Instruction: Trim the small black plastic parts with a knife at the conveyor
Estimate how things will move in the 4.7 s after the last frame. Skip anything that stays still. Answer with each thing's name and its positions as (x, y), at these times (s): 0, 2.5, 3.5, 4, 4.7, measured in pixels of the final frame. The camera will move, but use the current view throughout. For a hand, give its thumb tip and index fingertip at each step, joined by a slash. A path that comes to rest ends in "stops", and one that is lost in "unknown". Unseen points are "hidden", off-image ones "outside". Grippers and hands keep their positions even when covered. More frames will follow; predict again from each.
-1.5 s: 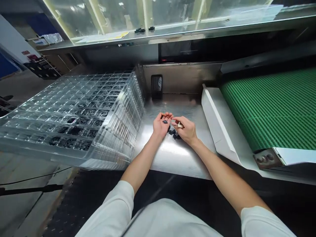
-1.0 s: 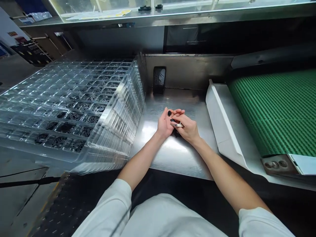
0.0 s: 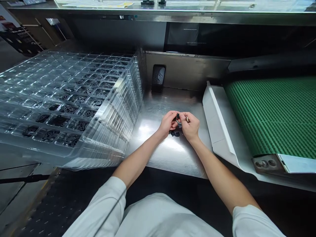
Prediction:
small trimming knife: (187, 118) (191, 114) (179, 117) stops
small black plastic part: (178, 117) (178, 115) (174, 112) stops

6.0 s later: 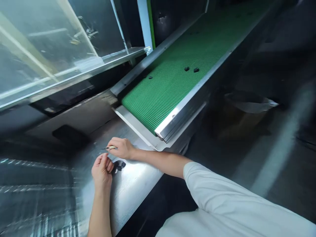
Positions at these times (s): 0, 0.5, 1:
small trimming knife: (111, 147) (111, 151) (113, 154)
left hand: (110, 153)/(109, 155) (80, 167)/(91, 164) unknown
right hand: (109, 149)/(110, 149) (108, 153)/(109, 154) (109, 157)/(112, 156)

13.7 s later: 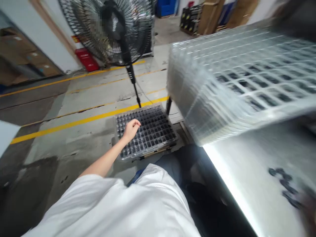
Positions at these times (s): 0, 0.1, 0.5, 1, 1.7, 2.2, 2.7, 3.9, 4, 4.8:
left hand: (136, 127)/(140, 127) (156, 138)/(160, 141) outside outside outside outside outside outside outside outside

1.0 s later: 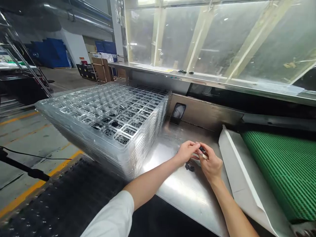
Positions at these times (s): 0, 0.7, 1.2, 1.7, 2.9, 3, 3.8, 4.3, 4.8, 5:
small trimming knife: (203, 155) (206, 154) (208, 154) (208, 154) (204, 153) (205, 153) (212, 151) (207, 152) (197, 150) (197, 150)
small black plastic part: (202, 149) (200, 147) (199, 146) (199, 147) (194, 148) (194, 148) (200, 147) (197, 145) stops
right hand: (200, 151)/(200, 144) (200, 148)/(197, 144) (200, 148)/(200, 144) (199, 149)/(197, 145) (198, 149)/(195, 146) (198, 149)/(196, 147) (202, 147)/(200, 152) (202, 147)/(199, 151) (198, 148)/(194, 152) (198, 148)/(194, 153)

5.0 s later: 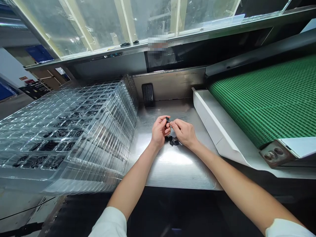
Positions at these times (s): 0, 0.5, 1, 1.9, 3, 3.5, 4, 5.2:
small trimming knife: (172, 124) (173, 123) (172, 123) (172, 124) (180, 123) (176, 127) (179, 125) (179, 120)
small black plastic part: (167, 120) (168, 120) (168, 120) (168, 120) (171, 122) (162, 124) (168, 122) (170, 123)
left hand: (168, 118)/(168, 117) (168, 118)/(169, 118) (168, 118)/(169, 118) (168, 118)/(169, 118) (172, 119)/(172, 121) (160, 120)/(161, 120) (163, 119)/(164, 120) (171, 121)/(171, 120)

